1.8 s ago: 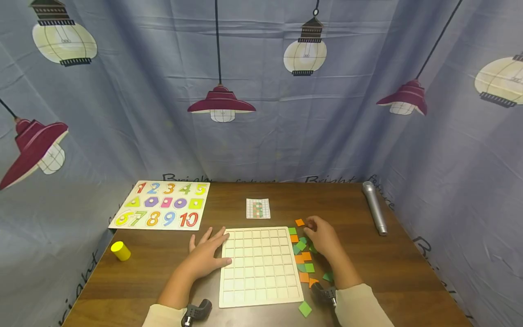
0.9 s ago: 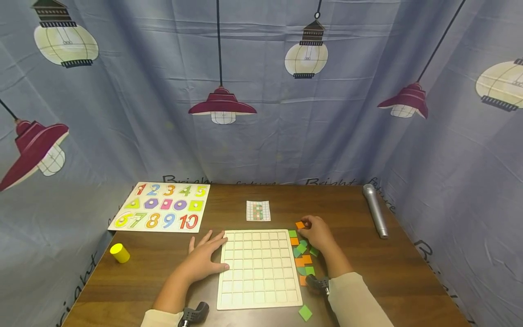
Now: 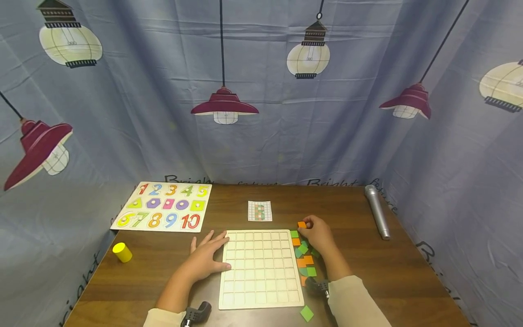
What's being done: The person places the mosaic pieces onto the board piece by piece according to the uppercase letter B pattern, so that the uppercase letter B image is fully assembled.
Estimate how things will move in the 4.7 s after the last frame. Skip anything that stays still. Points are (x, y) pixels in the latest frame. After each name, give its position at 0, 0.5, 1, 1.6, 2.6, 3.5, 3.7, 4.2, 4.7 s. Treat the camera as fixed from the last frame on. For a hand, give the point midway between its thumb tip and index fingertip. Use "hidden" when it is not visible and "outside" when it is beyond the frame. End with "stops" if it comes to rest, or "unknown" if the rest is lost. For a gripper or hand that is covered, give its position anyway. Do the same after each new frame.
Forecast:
orange square mosaic tile: (302, 224) (290, 222) (272, 227) (252, 239) (249, 242) stops
right hand: (306, 227) (294, 225) (275, 230) (255, 242) (253, 245) (253, 244) (260, 240) (287, 234) (306, 240)

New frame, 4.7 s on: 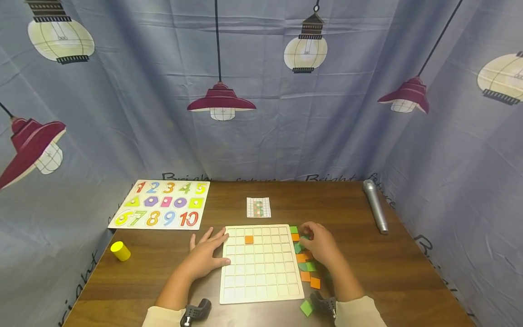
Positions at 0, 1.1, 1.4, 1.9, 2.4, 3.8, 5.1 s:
light green square mosaic tile: (293, 230) (293, 230) (293, 230) (293, 230) (293, 230) (294, 230) (276, 231)
right hand: (305, 235) (307, 247) (308, 247) (309, 246) (301, 230) (303, 228) (284, 230)

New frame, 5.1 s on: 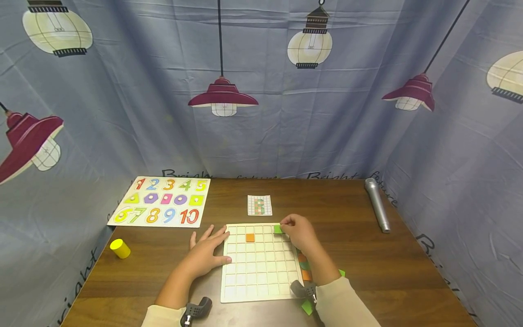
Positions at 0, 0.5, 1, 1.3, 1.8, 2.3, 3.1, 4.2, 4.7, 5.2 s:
light green square mosaic tile: (278, 230) (264, 235) (259, 238) stops
dark green quarter-circle mosaic tile: hidden (307, 237) (307, 237) (307, 237) (307, 237) (307, 237) (307, 237) (309, 235) (295, 232) (277, 233)
right hand: (286, 228) (272, 233) (268, 236) (266, 237) (270, 233) (298, 231) (313, 238) (313, 238) (299, 235) (281, 236)

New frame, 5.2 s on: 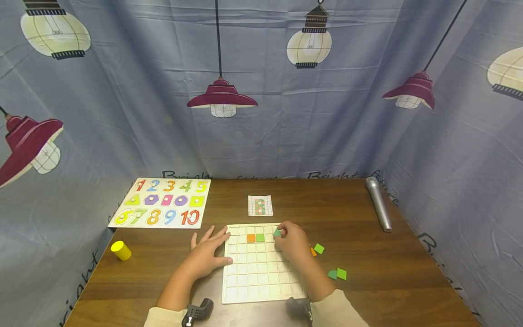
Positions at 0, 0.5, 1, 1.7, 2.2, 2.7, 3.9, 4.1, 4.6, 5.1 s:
orange square mosaic tile: (299, 237) (299, 237) (299, 237) (299, 237) (299, 237) (299, 237) (299, 235) (299, 234) (294, 233) (281, 238)
right hand: (282, 236) (275, 239) (273, 240) (286, 236) (309, 243) (310, 241) (305, 239) (306, 238) (301, 237) (286, 242)

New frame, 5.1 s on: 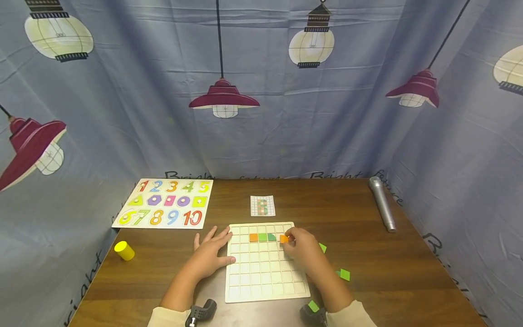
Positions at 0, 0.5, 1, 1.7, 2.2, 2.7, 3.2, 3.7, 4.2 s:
orange square mosaic tile: (284, 239) (275, 246) stops
right hand: (289, 242) (282, 248) (278, 249) (278, 248) (279, 249) (280, 244) (303, 240) (322, 244) (308, 250)

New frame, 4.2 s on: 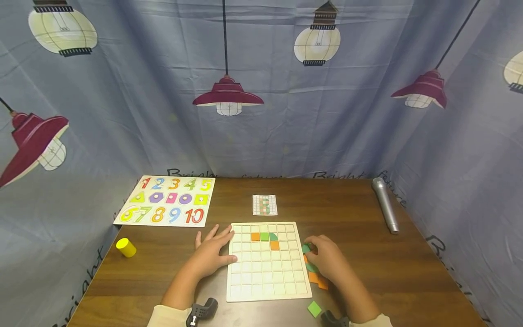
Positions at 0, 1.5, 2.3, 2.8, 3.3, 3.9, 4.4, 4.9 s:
dark green quarter-circle mosaic tile: (306, 249) (310, 250) (294, 251) (281, 256) (277, 257) (278, 261) (276, 261) (276, 257)
right hand: (310, 251) (319, 249) (303, 251) (289, 257) (286, 259) (284, 261) stops

